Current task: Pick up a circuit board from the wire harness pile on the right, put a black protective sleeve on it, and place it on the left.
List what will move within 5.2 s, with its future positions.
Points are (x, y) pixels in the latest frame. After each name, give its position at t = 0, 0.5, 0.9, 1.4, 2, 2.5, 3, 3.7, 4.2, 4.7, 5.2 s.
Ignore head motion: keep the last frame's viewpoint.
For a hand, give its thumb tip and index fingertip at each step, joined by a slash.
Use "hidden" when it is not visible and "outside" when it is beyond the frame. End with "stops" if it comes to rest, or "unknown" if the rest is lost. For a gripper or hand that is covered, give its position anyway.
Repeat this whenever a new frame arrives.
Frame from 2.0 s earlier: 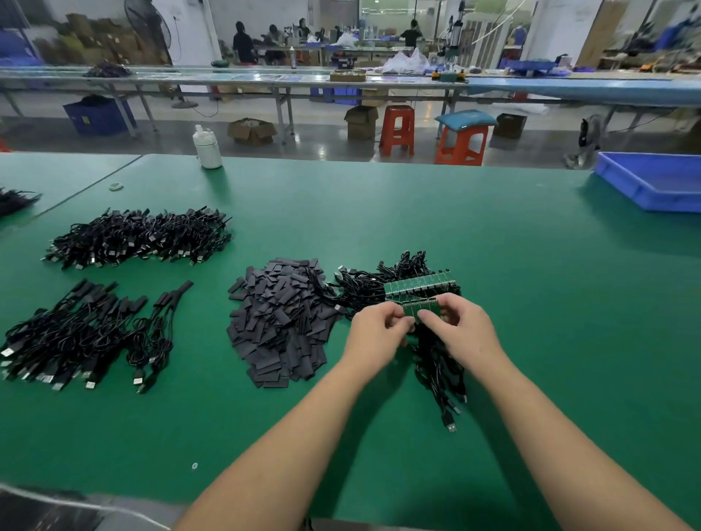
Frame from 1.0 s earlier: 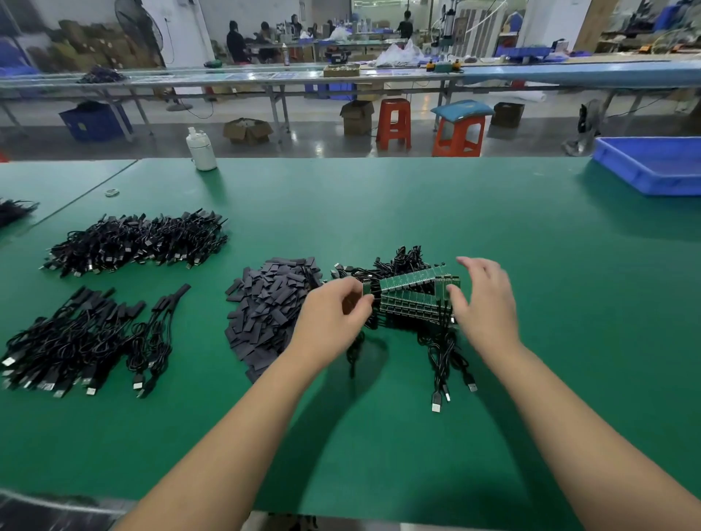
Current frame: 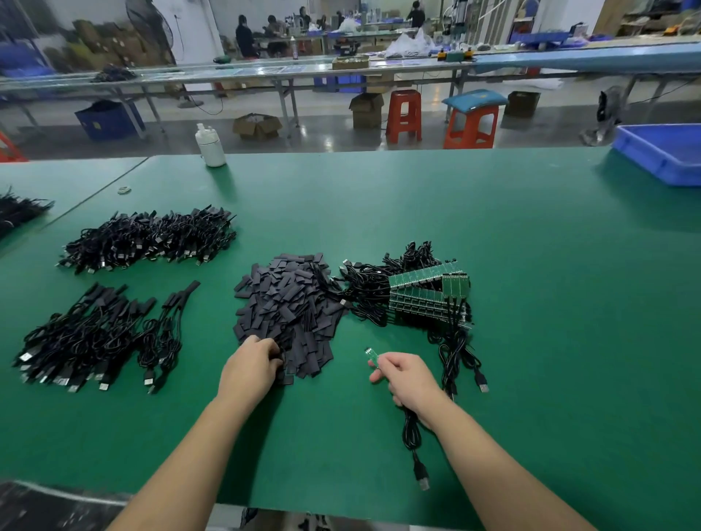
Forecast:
black USB cable with green circuit board: (411, 423) (416, 423) (423, 423) (421, 414) (419, 417) (420, 421) (423, 424) (426, 427) (426, 428) (426, 430) (418, 431)
black protective sleeve: (276, 357) (349, 365) (357, 371) (354, 373) (354, 373) (360, 379) (366, 378) (371, 380) (373, 385) (376, 388) (377, 377)
left hand: (280, 357)/(278, 352) (346, 370)/(352, 359) (350, 373)/(360, 369) (350, 377)/(359, 372) (353, 378)/(360, 369) (360, 388)/(366, 372) (368, 380)/(370, 370) (371, 382)/(377, 373) (372, 388)/(379, 377) (369, 392)/(375, 378) (374, 386)/(378, 351)
right hand: (381, 360)/(368, 369) (381, 369)/(369, 377) (381, 377)/(368, 377) (381, 367)/(376, 364) (379, 372)/(375, 371) (378, 377)/(374, 375) (376, 381)/(374, 377) (375, 384)/(374, 380) (377, 389)/(368, 385) (382, 391)/(364, 385) (381, 385)/(367, 379)

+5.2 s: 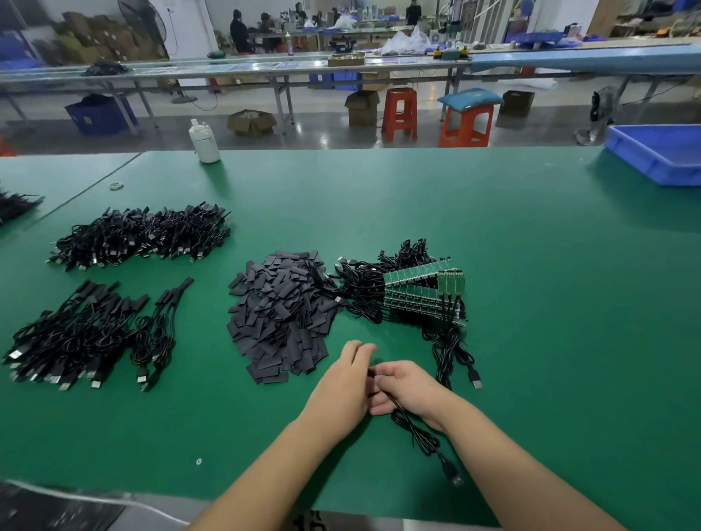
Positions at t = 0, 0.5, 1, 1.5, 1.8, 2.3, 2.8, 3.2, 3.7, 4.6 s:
black USB cable with green circuit board: (412, 426) (368, 369) (197, 333) (181, 339) (162, 344) (168, 342) stops
black USB cable with green circuit board: (444, 336) (444, 336) (444, 336) (444, 336) (439, 343) (434, 344) (425, 347) (417, 345) (410, 357) (398, 332)
black USB cable with green circuit board: (451, 339) (451, 339) (451, 339) (451, 339) (444, 351) (441, 344) (436, 350) (432, 346) (419, 358) (409, 332)
black USB cable with green circuit board: (460, 348) (460, 348) (460, 348) (460, 348) (451, 355) (456, 343) (451, 352) (447, 351) (425, 360) (416, 333)
black protective sleeve: (371, 373) (373, 305) (220, 299) (204, 310) (194, 306) stops
left hand: (368, 383)/(373, 348) (377, 369)/(383, 375) (207, 336)/(189, 319) (192, 355)/(199, 347) (200, 350)/(215, 328) (389, 307)/(386, 287) (414, 297)/(401, 310) (408, 296)/(400, 307) (407, 305)/(400, 313) (375, 274)/(367, 287)
right hand: (375, 381)/(362, 376) (371, 322)/(370, 318) (373, 391)/(375, 354) (381, 373)/(378, 358) (447, 295)/(463, 270) (424, 283)/(422, 280) (417, 284)/(415, 286) (415, 286)/(411, 288) (412, 294)/(407, 292) (427, 263)/(422, 259)

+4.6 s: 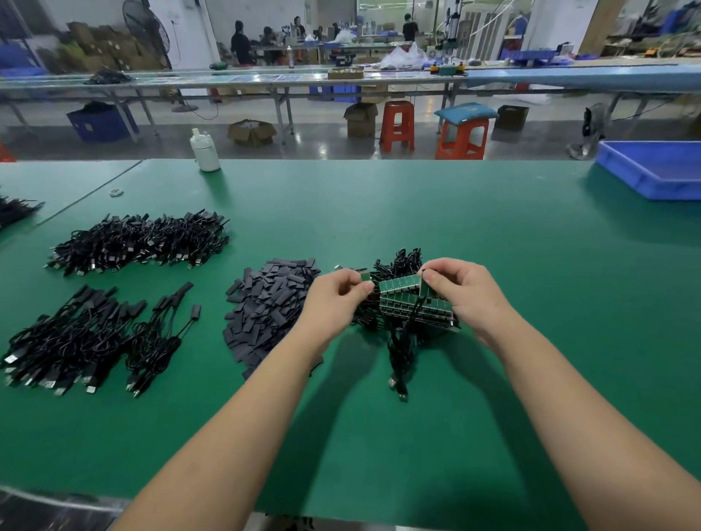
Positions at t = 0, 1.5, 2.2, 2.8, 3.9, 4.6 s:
black USB cable with green circuit board: (392, 339) (386, 360) (381, 345) (400, 417) (420, 431) (418, 429)
black USB cable with green circuit board: (402, 338) (429, 314) (413, 340) stops
black USB cable with green circuit board: (409, 339) (435, 316) (425, 345) stops
black protective sleeve: hidden hidden hidden (301, 364) (345, 368) (339, 364)
left hand: (370, 282)/(363, 294) (355, 306)/(351, 312) (354, 294)/(347, 295) (295, 371)/(314, 356) (348, 374)/(352, 362) (347, 362)/(351, 361)
right hand: (421, 272)/(415, 268) (452, 251)/(452, 254) (367, 285)/(349, 301) (358, 357)/(352, 365) (376, 369)/(377, 388) (370, 380)/(363, 367)

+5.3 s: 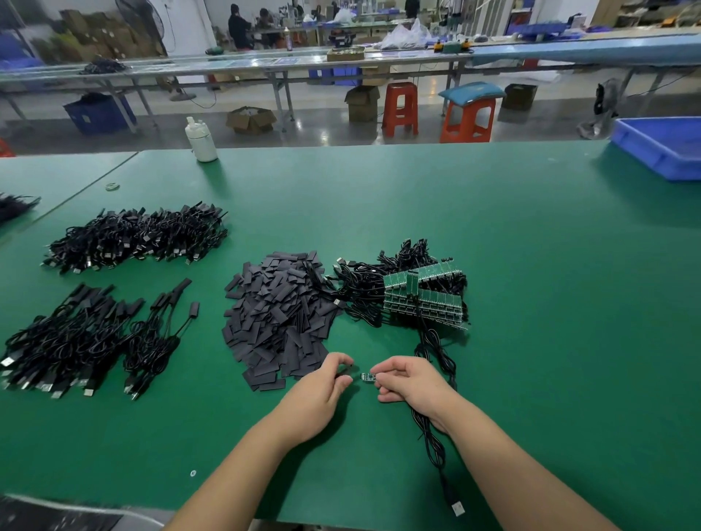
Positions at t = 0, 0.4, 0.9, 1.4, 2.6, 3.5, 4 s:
black protective sleeve: (346, 370) (351, 373) (354, 376) (357, 377) (370, 383) (372, 376) (372, 371)
left hand: (350, 373)/(353, 365) (353, 374)/(355, 369) (354, 377)/(353, 373) (360, 381)/(361, 371) (372, 383)/(378, 375) (365, 378)/(367, 374) (357, 375)/(362, 366)

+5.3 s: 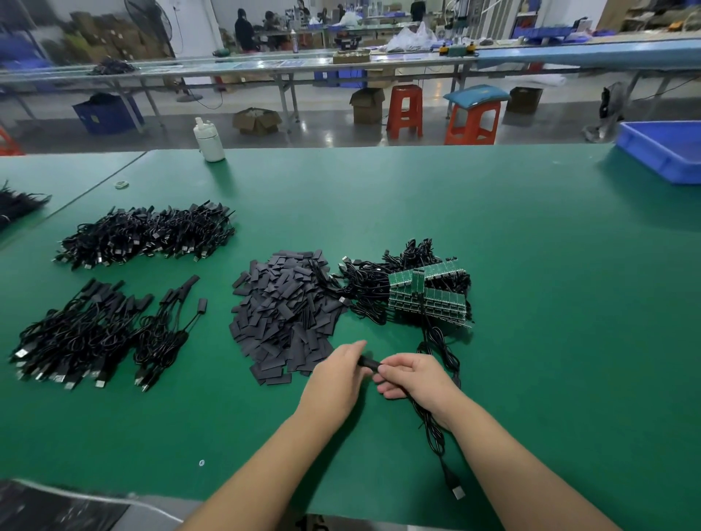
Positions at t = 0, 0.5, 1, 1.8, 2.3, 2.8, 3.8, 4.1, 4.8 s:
black USB cable with green circuit board: (428, 423) (429, 433) (374, 382) (183, 337) stops
black USB cable with green circuit board: (428, 337) (428, 337) (428, 337) (425, 346) (401, 348) (415, 346) (385, 338) (407, 367) (412, 404)
black USB cable with green circuit board: (442, 346) (442, 346) (442, 346) (440, 350) (415, 354) (425, 352) (439, 355) (437, 356) (401, 343)
black protective sleeve: (369, 362) (374, 364) (369, 305) (211, 301) stops
left hand: (365, 365)/(363, 342) (365, 363)/(370, 360) (375, 367)/(379, 367) (206, 353)/(211, 345) (346, 309)/(348, 298) (399, 296)/(395, 310) (369, 281)/(372, 288) (391, 308)/(386, 309) (309, 336)/(293, 343)
right hand: (378, 371)/(376, 369) (374, 379)/(370, 382) (367, 323)/(364, 319) (414, 284)/(420, 276) (396, 298)/(396, 291) (404, 285)/(403, 290) (442, 284)/(438, 275) (428, 297)/(428, 276) (371, 362)/(368, 372)

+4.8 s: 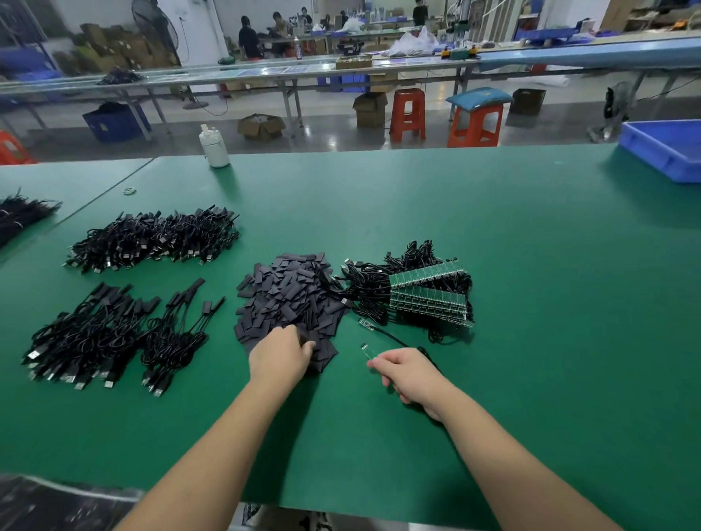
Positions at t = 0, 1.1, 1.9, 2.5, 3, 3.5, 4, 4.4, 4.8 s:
black USB cable with green circuit board: (412, 403) (436, 407) (427, 409) (424, 412) (417, 413) (417, 406) (419, 409) (406, 401) (425, 414)
black protective sleeve: (303, 340) (356, 366) (359, 370) (360, 373) (363, 373) (367, 372) (371, 376) (375, 380) (373, 351)
left hand: (311, 337)/(296, 343) (357, 372)/(362, 357) (358, 376)/(366, 361) (360, 378)/(367, 362) (363, 377)/(370, 363) (368, 371)/(371, 368) (372, 373)/(382, 367) (372, 377)/(380, 364) (366, 359)/(357, 326)
right hand: (373, 362)/(370, 372) (388, 365)/(383, 361) (385, 372)/(379, 370) (381, 375)/(377, 372) (373, 375)/(371, 372) (375, 376)/(373, 373) (379, 381)/(374, 369) (385, 379)/(372, 367) (384, 364)/(374, 356)

